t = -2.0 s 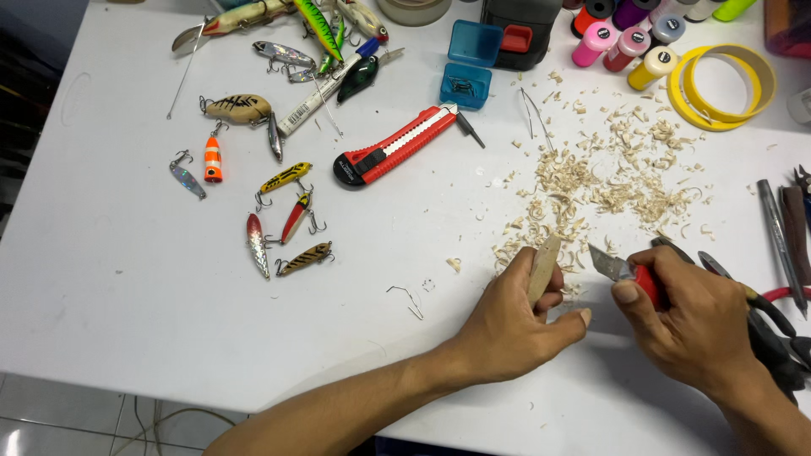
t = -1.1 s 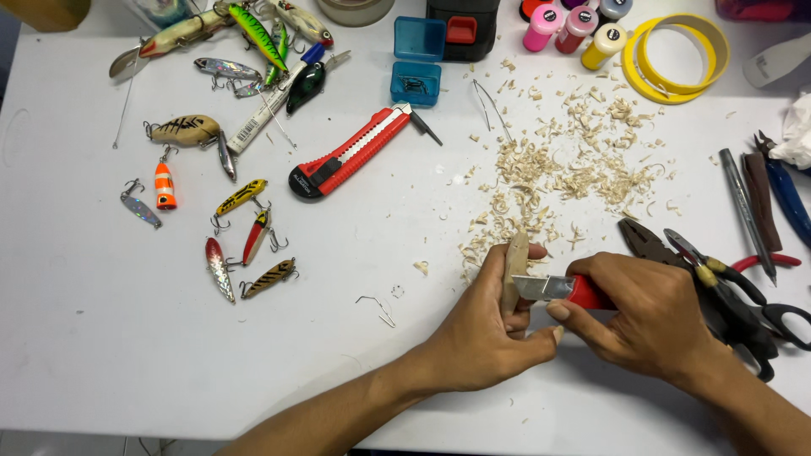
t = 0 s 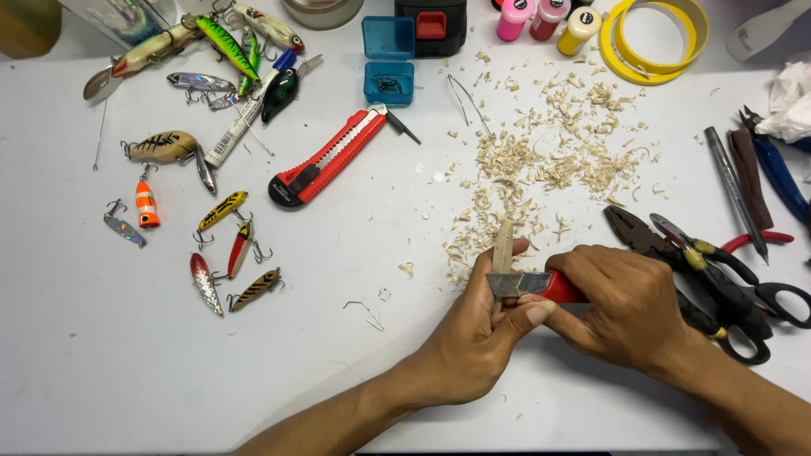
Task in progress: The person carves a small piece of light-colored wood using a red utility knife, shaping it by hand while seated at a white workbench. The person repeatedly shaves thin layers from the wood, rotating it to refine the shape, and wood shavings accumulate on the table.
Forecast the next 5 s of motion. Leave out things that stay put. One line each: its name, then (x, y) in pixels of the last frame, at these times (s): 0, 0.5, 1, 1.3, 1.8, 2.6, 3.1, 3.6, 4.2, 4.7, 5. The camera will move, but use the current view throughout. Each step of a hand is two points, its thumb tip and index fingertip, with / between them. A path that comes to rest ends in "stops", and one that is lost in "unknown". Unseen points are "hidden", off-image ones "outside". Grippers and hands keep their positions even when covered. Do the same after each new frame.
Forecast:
red utility knife with wide blade: (560, 286) (558, 287) (554, 285) (550, 285) (544, 276) (548, 291) (551, 287) (548, 280) (588, 253) (563, 286) (562, 291)
left hand: (541, 306)/(531, 243) (535, 303)/(530, 264) (530, 296)/(519, 275) (528, 292)/(518, 269) (520, 285)/(513, 273) (550, 317)/(516, 237) (543, 309)/(520, 248) (543, 306)/(512, 264) (516, 281)/(508, 251) (554, 337)/(522, 240) (547, 310)/(527, 245)
right hand: (527, 299)/(556, 278) (523, 299)/(553, 279) (521, 291)/(560, 291) (517, 291)/(558, 297) (515, 279)/(549, 280) (517, 299)/(549, 290) (519, 306)/(551, 287) (520, 288)/(555, 286) (560, 256)/(579, 250) (530, 297)/(560, 280) (530, 313)/(566, 288)

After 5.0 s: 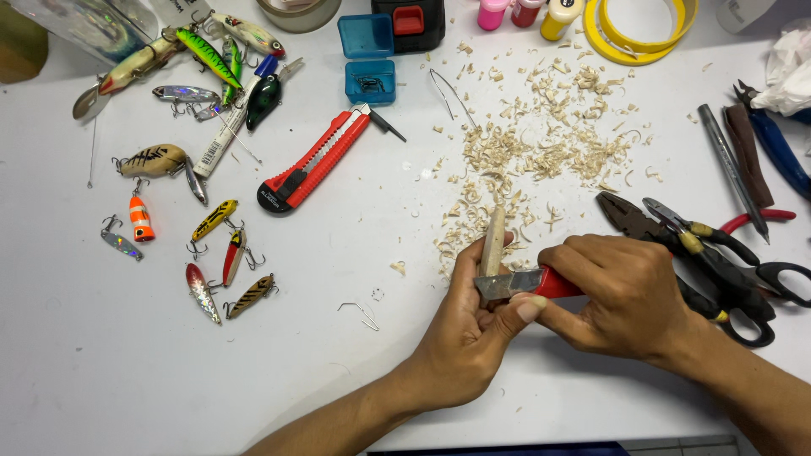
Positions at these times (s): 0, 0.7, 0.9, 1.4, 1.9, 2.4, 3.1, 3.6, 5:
left hand: (534, 301)/(515, 237) (522, 292)/(511, 253) (519, 288)/(510, 265) (520, 285)/(503, 267) (517, 278)/(495, 278) (540, 301)/(501, 252) (524, 291)/(490, 282) (516, 283)/(480, 288) (534, 297)/(491, 274)
right hand: (519, 306)/(556, 277) (511, 287)/(548, 276) (510, 288)/(551, 277) (507, 287)/(558, 283) (506, 278)/(566, 285) (515, 288)/(551, 276) (503, 293)/(552, 277) (502, 280)/(563, 283) (511, 295)/(552, 280)

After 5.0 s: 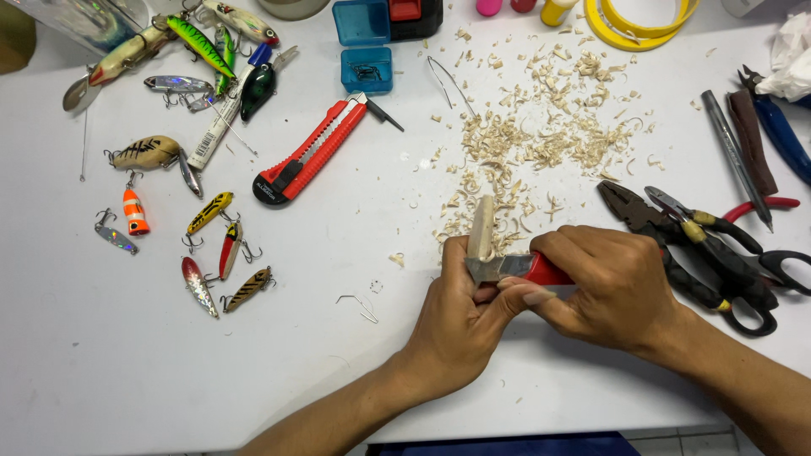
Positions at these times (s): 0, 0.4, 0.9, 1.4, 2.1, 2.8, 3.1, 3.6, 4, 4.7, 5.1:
small light wooden lure blank: (480, 238) (483, 240) (477, 239) (481, 240) (491, 248) (486, 239) (488, 239) (479, 244) (491, 244) (496, 244) (492, 252)
red utility knife with wide blade: (541, 269) (546, 266) (537, 274) (540, 272) (575, 232) (548, 274) (549, 269) (561, 254) (546, 279) (551, 271) (553, 261)
left hand: (535, 288)/(491, 266) (532, 295)/(487, 268) (537, 294)/(478, 268) (538, 298)/(482, 271) (546, 300)/(479, 280) (559, 317)/(499, 278) (549, 307)/(492, 279) (561, 325)/(499, 277) (559, 338)/(515, 280) (557, 317)/(521, 328) (538, 295)/(487, 301)
right hand: (511, 286)/(553, 272) (503, 286)/(555, 265) (505, 293)/(544, 274) (501, 287)/(550, 271) (539, 236)/(588, 250) (509, 288)/(564, 277) (505, 292)/(563, 274) (525, 265)/(574, 264) (510, 295)/(556, 280) (505, 285)/(561, 274) (511, 278)/(568, 270)

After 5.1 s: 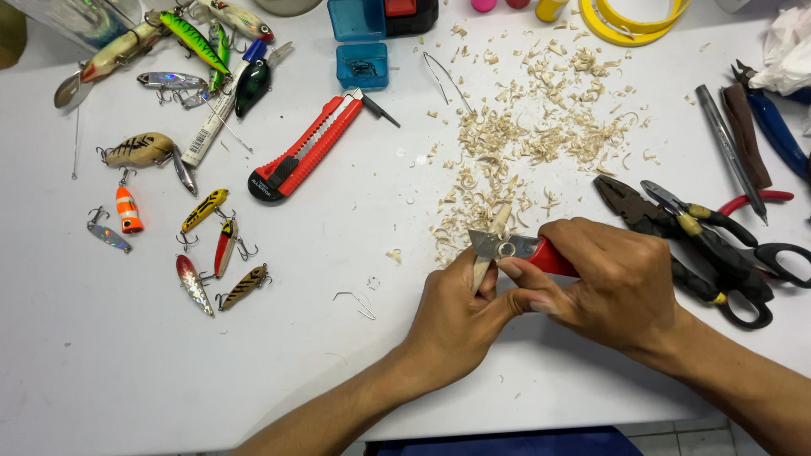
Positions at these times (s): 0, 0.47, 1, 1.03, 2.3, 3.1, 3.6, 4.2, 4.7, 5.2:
small light wooden lure blank: (488, 248) (480, 238) (485, 238) (485, 238) (488, 251) (490, 243) (502, 237) (503, 238) (500, 243) (503, 249)
red utility knife with wide blade: (549, 256) (543, 266) (543, 264) (544, 264) (552, 256) (574, 240) (561, 257) (559, 258) (558, 263) (559, 268)
left hand: (535, 291)/(484, 297) (559, 324)/(505, 266) (547, 304)/(495, 283) (545, 302)/(496, 283) (552, 300)/(476, 305) (502, 262)/(497, 279) (503, 276)/(516, 259) (496, 285)/(509, 279) (513, 293)/(498, 281) (528, 291)/(529, 265)
right hand: (507, 274)/(564, 265) (509, 282)/(555, 269) (499, 282)/(563, 270) (500, 282)/(560, 267) (512, 267)/(556, 250) (536, 250)/(583, 251) (517, 267)/(567, 259) (517, 271)/(556, 252) (514, 274)/(564, 261) (514, 289)/(563, 264)

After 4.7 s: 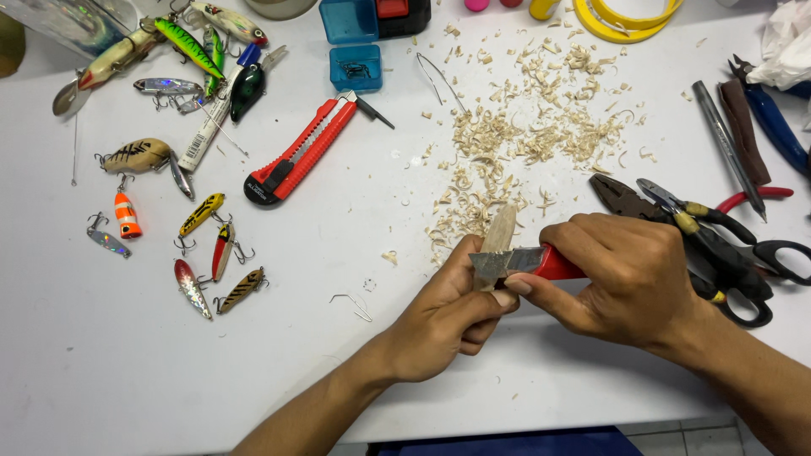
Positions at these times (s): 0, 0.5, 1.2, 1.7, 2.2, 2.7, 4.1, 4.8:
small light wooden lure blank: (495, 243) (497, 249) (487, 249) (485, 258) (488, 246) (485, 248) (473, 239) (484, 229)
red utility knife with wide blade: (554, 262) (555, 268) (549, 262) (565, 254) (555, 263) (553, 262) (614, 229) (581, 246)
left hand: (509, 293)/(493, 282) (522, 291)/(524, 265) (515, 278)/(479, 285) (520, 284)/(477, 285) (544, 305)/(490, 280) (530, 305)/(470, 284) (465, 228)/(507, 251) (453, 227)/(504, 213)
right hand: (510, 274)/(560, 260) (509, 289)/(558, 264) (508, 274)/(558, 264) (524, 263)/(585, 273) (507, 283)/(565, 264) (506, 271)/(564, 265) (555, 241)/(555, 193) (518, 260)/(507, 244)

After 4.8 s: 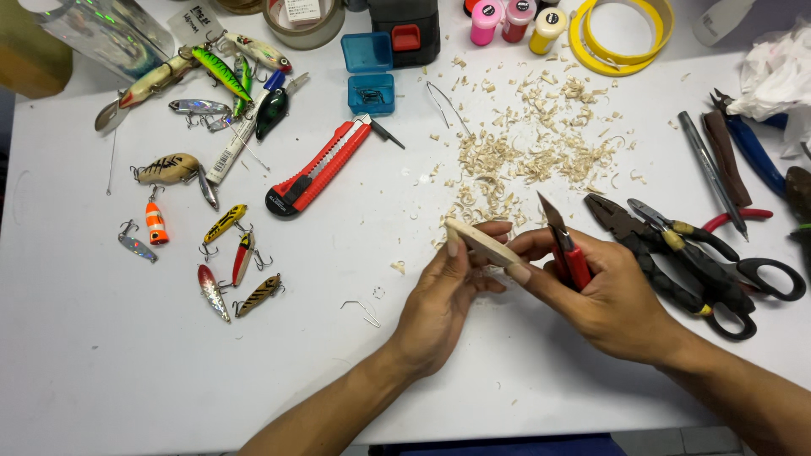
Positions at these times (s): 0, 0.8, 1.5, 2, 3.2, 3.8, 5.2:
small light wooden lure blank: (484, 243) (533, 241) (531, 242) (531, 246) (523, 272) (493, 232) (499, 249)
red utility knife with wide blade: (573, 260) (620, 242) (621, 239) (618, 242) (599, 252) (578, 257) (552, 274)
left hand: (456, 241)/(503, 229) (486, 252)/(500, 249) (487, 252)/(499, 251) (490, 256)/(501, 258) (508, 286)/(531, 277) (494, 267)/(490, 245) (520, 294)/(506, 224)
right hand: (515, 271)/(506, 257) (561, 244)/(552, 226) (561, 242)/(553, 230) (559, 244)/(549, 233) (547, 254)/(532, 238) (550, 267)/(544, 236) (513, 283)/(543, 259)

